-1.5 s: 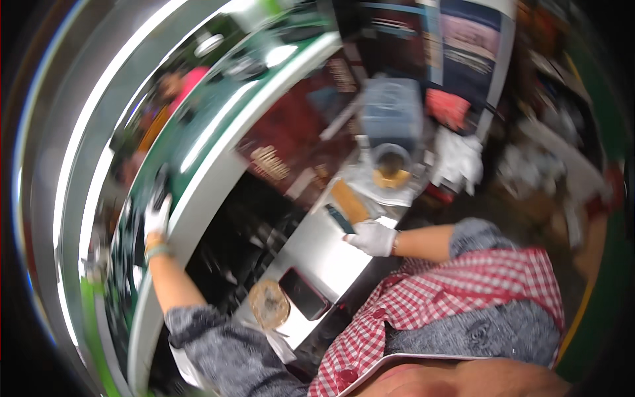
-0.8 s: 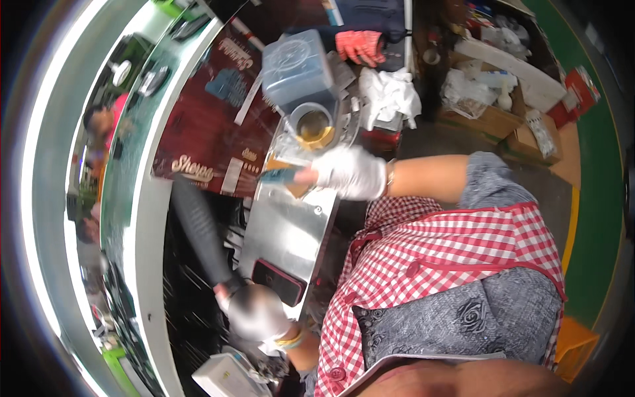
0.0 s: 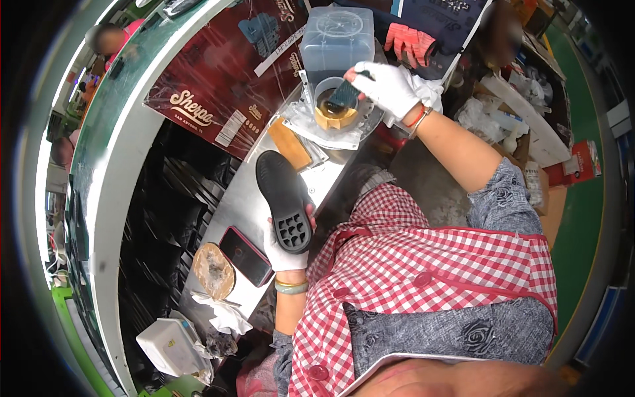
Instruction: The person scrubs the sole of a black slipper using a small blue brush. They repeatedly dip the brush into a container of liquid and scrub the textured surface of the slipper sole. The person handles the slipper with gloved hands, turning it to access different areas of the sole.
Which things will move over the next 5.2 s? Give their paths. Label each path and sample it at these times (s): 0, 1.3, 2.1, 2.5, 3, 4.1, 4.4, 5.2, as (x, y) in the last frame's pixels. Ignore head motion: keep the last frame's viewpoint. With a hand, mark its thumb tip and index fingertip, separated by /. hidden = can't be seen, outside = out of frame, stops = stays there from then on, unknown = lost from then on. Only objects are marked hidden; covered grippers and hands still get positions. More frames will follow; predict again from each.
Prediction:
small blue brush: (347, 92) (352, 93) (330, 132) (288, 188) (296, 214) (290, 247) (287, 251) (334, 144)
black slipper sole: (284, 201) (276, 193) (280, 196) (276, 197) (270, 192) (308, 217) (315, 232) (285, 204)
left hand: (268, 221)/(288, 204) (264, 217)/(271, 192) (248, 224)/(282, 195) (239, 234)/(280, 196) (237, 225)/(265, 185) (246, 209)/(302, 185) (255, 206)/(316, 196) (246, 216)/(274, 197)
right hand: (349, 77)/(349, 78) (355, 74)/(354, 80) (347, 99)/(339, 109) (290, 161)/(287, 169) (299, 196)/(295, 200) (278, 229)/(287, 231) (272, 240)/(282, 242) (345, 112)/(339, 122)

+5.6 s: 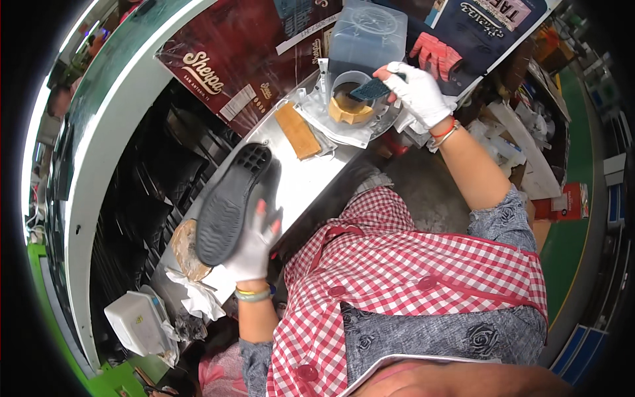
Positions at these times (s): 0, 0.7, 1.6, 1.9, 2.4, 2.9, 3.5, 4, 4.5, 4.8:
small blue brush: (373, 89) (371, 89) (295, 175) (297, 165) (296, 120) (296, 181) (302, 226) (278, 249) (244, 236) (258, 219)
black slipper sole: (231, 203) (278, 206) (273, 169) (272, 171) (283, 175) (276, 175) (273, 182) (278, 210) (251, 223) (256, 217)
left hand: (211, 231)/(230, 198) (251, 233)/(281, 212) (241, 201)/(286, 168) (250, 218)/(290, 170) (271, 232)/(307, 185) (247, 219)/(291, 178) (237, 216)/(280, 189) (230, 223)/(273, 203) (222, 204)/(257, 201) (224, 199)/(250, 201)
right hand: (378, 74)/(376, 75) (379, 75)/(376, 75) (311, 149)/(298, 155) (314, 142)/(301, 145) (316, 95)/(301, 99) (307, 152)/(298, 162) (309, 203)/(302, 209) (274, 232)/(273, 237) (237, 220)/(239, 223) (252, 203)/(253, 206)

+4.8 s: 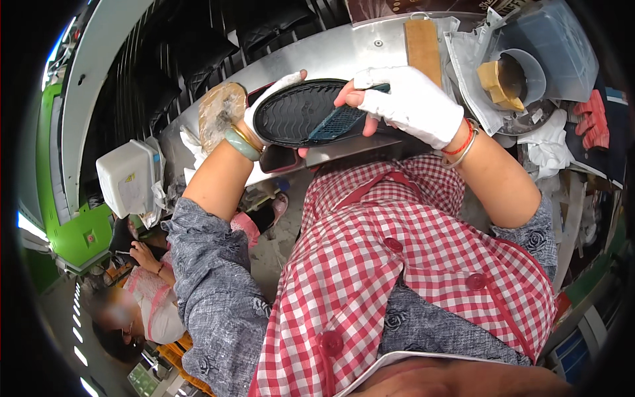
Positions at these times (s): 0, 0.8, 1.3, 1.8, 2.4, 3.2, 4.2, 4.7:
small blue brush: (340, 120) (419, 95) (340, 130) (404, 64) (510, 59) (533, 84) (518, 64) (512, 69)
black slipper sole: (325, 112) (339, 112) (354, 78) (350, 80) hidden hidden hidden hidden
black slipper sole: hidden hidden hidden hidden hidden outside (351, 107) (357, 110)
left hand: (296, 73)/(325, 90) (294, 67)/(328, 89) (290, 73)/(341, 69) (294, 74)/(346, 72) unknown
right hand: (347, 98)/(340, 101) (429, 71)/(415, 74) (371, 140)/(355, 125) (420, 58)/(415, 53) (534, 100)/(524, 73) (561, 103)/(550, 91) (534, 54)/(525, 53) (533, 62)/(522, 60)

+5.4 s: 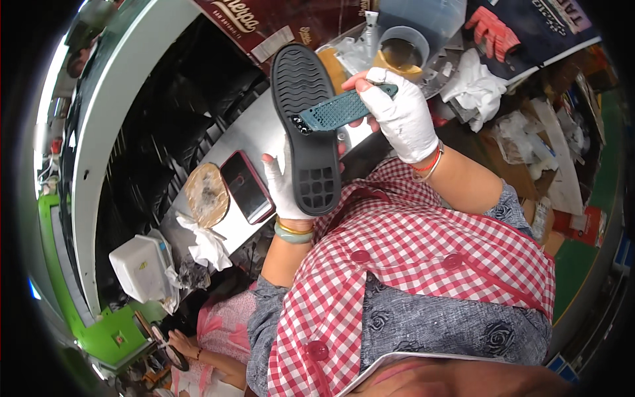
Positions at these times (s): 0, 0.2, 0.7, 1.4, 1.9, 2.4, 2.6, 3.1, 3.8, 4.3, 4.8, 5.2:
small blue brush: (341, 110) (334, 112) (330, 145) (333, 170) (324, 181) (313, 186) (331, 180) (418, 55) (417, 56) (347, 115) (316, 128) (328, 84)
black slipper sole: (308, 129) (311, 129) (299, 116) (312, 116) (334, 147) (339, 181) (340, 184) (255, 112) (301, 141) (290, 120) (289, 119) (298, 123)
left hand: (258, 156)/(303, 126) (256, 156)/(306, 124) (250, 146)/(290, 110) (259, 136)/(305, 106) (270, 130)/(333, 121) (282, 124)/(337, 128) (278, 129)/(337, 131) (241, 149)/(249, 117) (273, 172)/(297, 155) (257, 162)/(294, 131) (262, 174)/(297, 130) (284, 195)/(317, 140)
right hand: (359, 80)/(346, 88) (349, 83)/(337, 92) (341, 121)/(332, 128) (342, 149)/(336, 154) (318, 158)/(318, 164) (302, 169)/(306, 174) (330, 157)/(331, 163) (446, 37)/(430, 40) (430, 40)/(422, 44) (378, 82)/(359, 93) (338, 102)/(321, 108) (354, 62)/(334, 66)

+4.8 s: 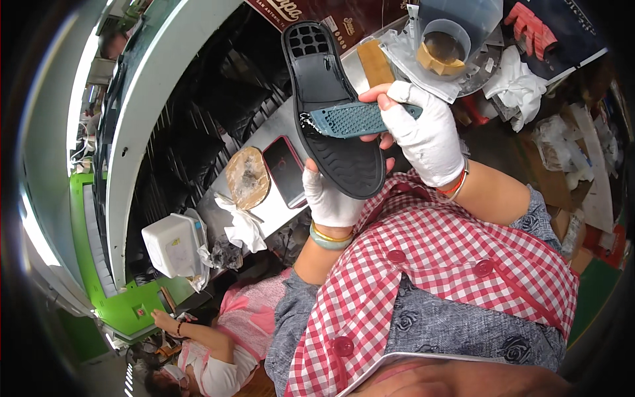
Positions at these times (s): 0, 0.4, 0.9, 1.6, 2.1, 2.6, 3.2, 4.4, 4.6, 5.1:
small blue brush: (357, 119) (369, 76) (373, 71) (363, 155) (342, 182) (299, 173) (325, 144) (323, 163) (346, 95) (371, 66)
black slipper sole: (330, 109) (334, 115) (341, 118) (339, 113) (355, 128) (326, 159) (331, 154) (329, 113) stops
left hand: (302, 162)/(339, 120) (322, 183)/(358, 131) (326, 183)/(361, 134) (297, 153)/(348, 131) (289, 158)/(344, 145) (279, 143)/(315, 142) (273, 125)/(309, 139) (272, 136)/(307, 120) (280, 134)/(322, 119) (271, 145)/(317, 120)
right hand: (379, 94)/(362, 99) (393, 54)/(374, 58) (395, 46)/(379, 52) (377, 131)/(367, 139) (348, 161)/(342, 167) (295, 152)/(298, 158) (321, 123)/(322, 129) (347, 149)/(334, 145) (357, 95)/(349, 90) (407, 80)/(397, 65)

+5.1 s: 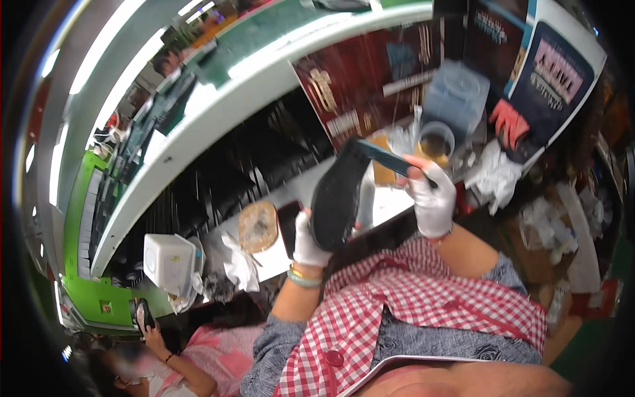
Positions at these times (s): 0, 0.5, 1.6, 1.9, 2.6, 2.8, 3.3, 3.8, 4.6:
small blue brush: (387, 160) (413, 145) (411, 173) (427, 160) (452, 146) (450, 147) (448, 149) (391, 190) (375, 222)
black slipper sole: (339, 195) (286, 24) (286, 24) (286, 24) (286, 24) (286, 24) hidden hidden hidden
black slipper sole: (177, 102) (177, 102) (161, 96) (224, 125) (356, 213) (359, 216) (355, 200) (360, 199) (356, 190)
left hand: (300, 203)/(337, 193) (309, 49)/(317, 51) (157, 109)/(153, 112) (236, 190)/(207, 169) (330, 227)/(356, 223) (337, 225)/(360, 220) (328, 216)/(354, 206) (320, 213)/(365, 206) (316, 203)/(361, 189)
right hand: (410, 173)/(405, 162) (430, 169)/(428, 151) (430, 192)/(428, 178) (449, 181)/(449, 164) (462, 132)/(461, 133) (458, 133)/(457, 135) (459, 136)/(454, 139) (411, 169)/(400, 174) (386, 208)/(380, 213)

